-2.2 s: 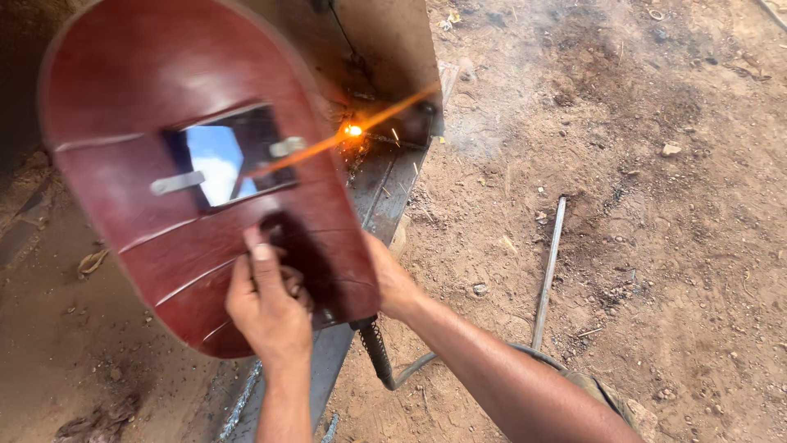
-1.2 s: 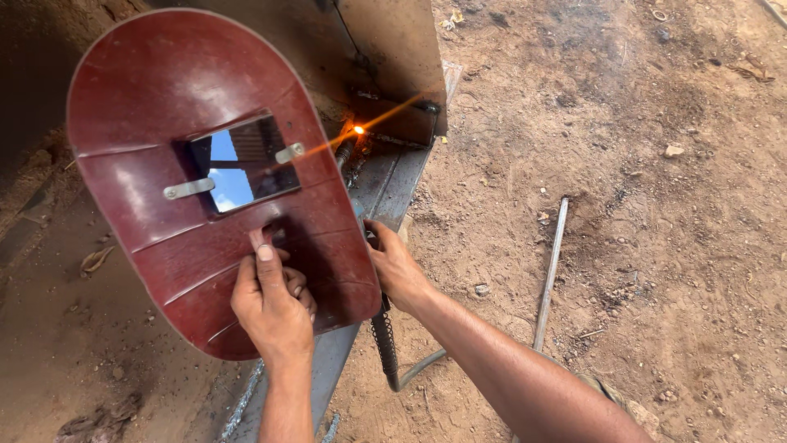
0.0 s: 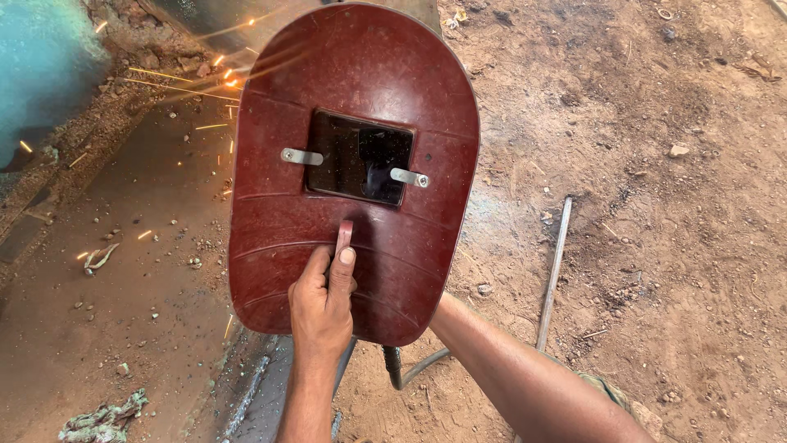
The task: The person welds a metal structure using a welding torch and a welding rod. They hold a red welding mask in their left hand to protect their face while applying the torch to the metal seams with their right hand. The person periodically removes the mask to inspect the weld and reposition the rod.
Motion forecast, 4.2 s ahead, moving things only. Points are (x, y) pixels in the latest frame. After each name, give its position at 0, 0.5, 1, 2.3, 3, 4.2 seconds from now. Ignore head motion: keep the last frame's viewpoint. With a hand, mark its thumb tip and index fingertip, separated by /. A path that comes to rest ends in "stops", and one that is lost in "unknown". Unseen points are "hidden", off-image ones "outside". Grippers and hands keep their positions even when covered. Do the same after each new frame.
red welding mask: (354, 175) (349, 173) (78, 264) hidden outside outside
blue-handled welding torch: (392, 358) (398, 360) (401, 293) (594, 325) (549, 264) (548, 286)
left hand: (347, 251)/(352, 274) (342, 253)/(349, 261) (153, 306)/(202, 307) unknown
right hand: (358, 263)/(360, 240) (359, 256)/(361, 229) (406, 283)/(406, 241) (598, 304)/(587, 300) (557, 240)/(547, 241) (561, 257)/(551, 258)

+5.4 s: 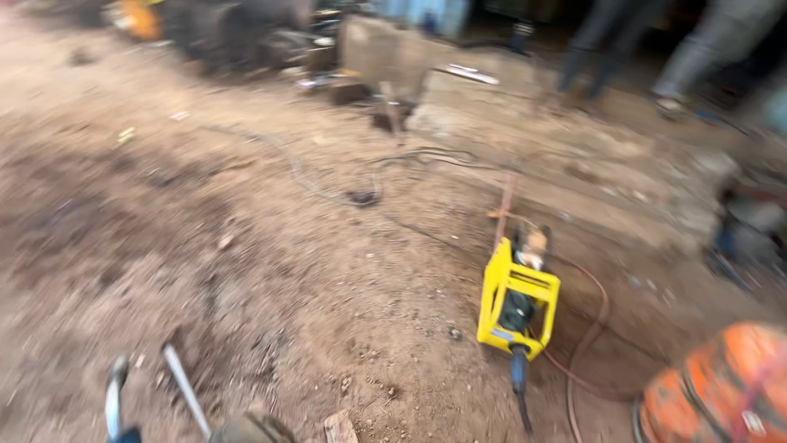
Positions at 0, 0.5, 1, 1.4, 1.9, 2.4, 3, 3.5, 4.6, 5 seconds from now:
blue-handled welding torch: (123, 433) (125, 370) (185, 378) (154, 389) (171, 412) (161, 379) (143, 387) (146, 385) (142, 385) (125, 341)
right hand: (274, 296)/(268, 307) (285, 285)/(283, 297) (274, 288)/(271, 301) (133, 367)/(138, 371) (147, 386)/(156, 395) (141, 350)/(155, 355) (124, 358)/(136, 368) (125, 357)/(147, 358) (124, 354)/(144, 357) (123, 316)/(111, 327)

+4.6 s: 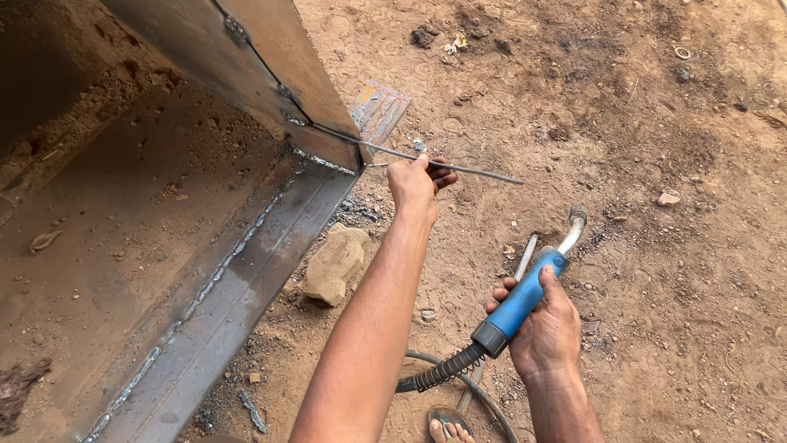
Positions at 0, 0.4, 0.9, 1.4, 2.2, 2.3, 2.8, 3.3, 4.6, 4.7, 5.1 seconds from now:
blue-handled welding torch: (524, 297) (586, 285) (401, 287) (354, 240) (352, 223) (351, 221) (355, 219) (354, 219) (352, 230) (351, 230) (364, 230)
right hand: (553, 271)/(542, 271) (625, 273)/(588, 252) (402, 259)/(380, 251) (345, 216)/(344, 208) (342, 199)/(340, 209) (342, 198)/(339, 209) (346, 195)/(343, 205) (345, 193)/(343, 208) (341, 211)/(346, 205) (342, 211)/(346, 205) (354, 208)/(362, 204)

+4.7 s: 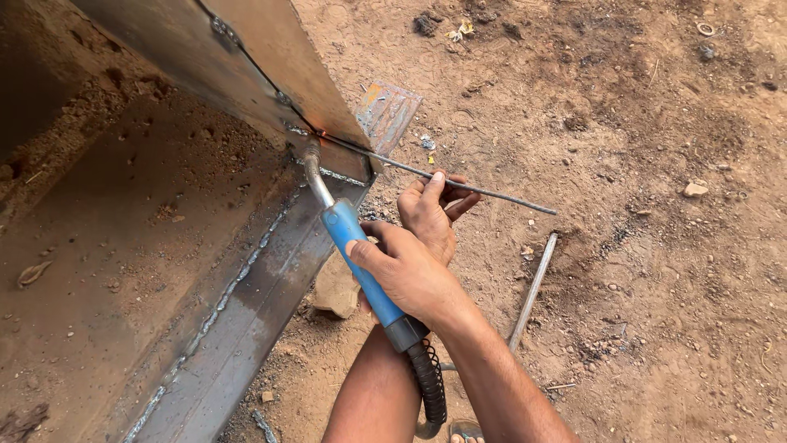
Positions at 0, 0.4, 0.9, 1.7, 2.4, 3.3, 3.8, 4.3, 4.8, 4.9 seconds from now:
blue-handled welding torch: (364, 265) (380, 266) (391, 266) (388, 266) (383, 270) (384, 273) stops
thin metal welding rod: (438, 178) (441, 174) (446, 170) (452, 175) stops
right hand: (354, 246)/(356, 233) (368, 245)/(374, 232) (380, 245)/(389, 234) (377, 243)/(380, 252) (373, 250)/(383, 239) (376, 251)/(384, 248) (376, 252)/(383, 261) (372, 262)/(384, 239) (375, 259)/(384, 246) (375, 259)/(385, 246)

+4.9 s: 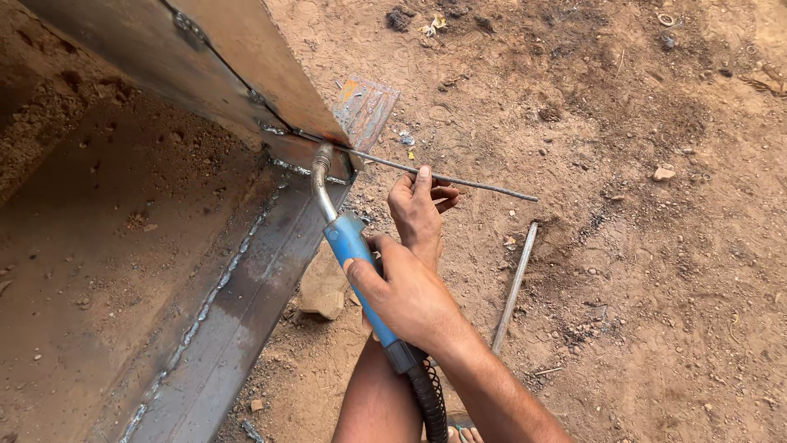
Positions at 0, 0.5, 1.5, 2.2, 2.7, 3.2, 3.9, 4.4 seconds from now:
blue-handled welding torch: (362, 283) (363, 284) (365, 281) (361, 283) (361, 287) (359, 289) (388, 288) (649, 305)
thin metal welding rod: (429, 175) (428, 176) (430, 177) (429, 177) (426, 178) (425, 181) (425, 173) (408, 189)
left hand: (422, 169)/(434, 178) (421, 170)/(432, 179) (423, 170)/(433, 182) (422, 170)/(433, 182) (420, 170)/(431, 180) (420, 169)/(433, 176) (414, 172)/(433, 172) (411, 190)/(431, 197)
right hand: (354, 264)/(364, 250) (354, 268)/(361, 253) (359, 260)/(368, 253) (356, 268)/(372, 244) (353, 270)/(362, 253) (350, 270)/(361, 274) (396, 279)/(411, 215) (667, 294)/(653, 272)

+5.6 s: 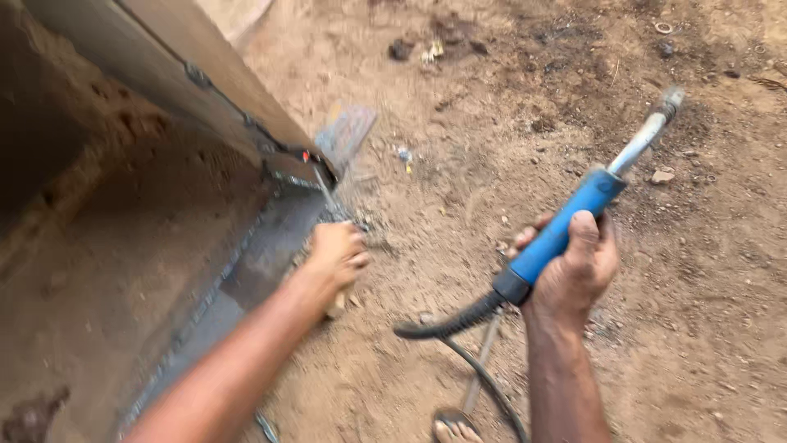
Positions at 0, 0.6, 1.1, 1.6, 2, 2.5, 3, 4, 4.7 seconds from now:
red welding mask: hidden hidden hidden hidden hidden hidden outside (106, 213) (62, 242)
blue-handled welding torch: (562, 231) (588, 223) (566, 226) (547, 227) (544, 224) (449, 248) (409, 254) (422, 227) (407, 227)
thin metal welding rod: (334, 215) (234, 224) (252, 202) (302, 191) (116, 279) outside outside outside hidden
left hand: (348, 224)/(358, 225) (237, 250)/(230, 251) (289, 202)/(270, 217) (365, 188)/(368, 207) (212, 310)/(204, 320) (105, 364)/(101, 373) (87, 386)/(89, 388) (154, 240)/(172, 258) (98, 255)/(137, 259)
right hand: (578, 210)/(574, 199) (599, 205)/(599, 191) (582, 205)/(578, 193) (569, 204)/(566, 192) (561, 204)/(552, 205) (463, 221)/(454, 210) (386, 220)/(387, 199) (407, 187)/(402, 187) (387, 189)/(387, 182)

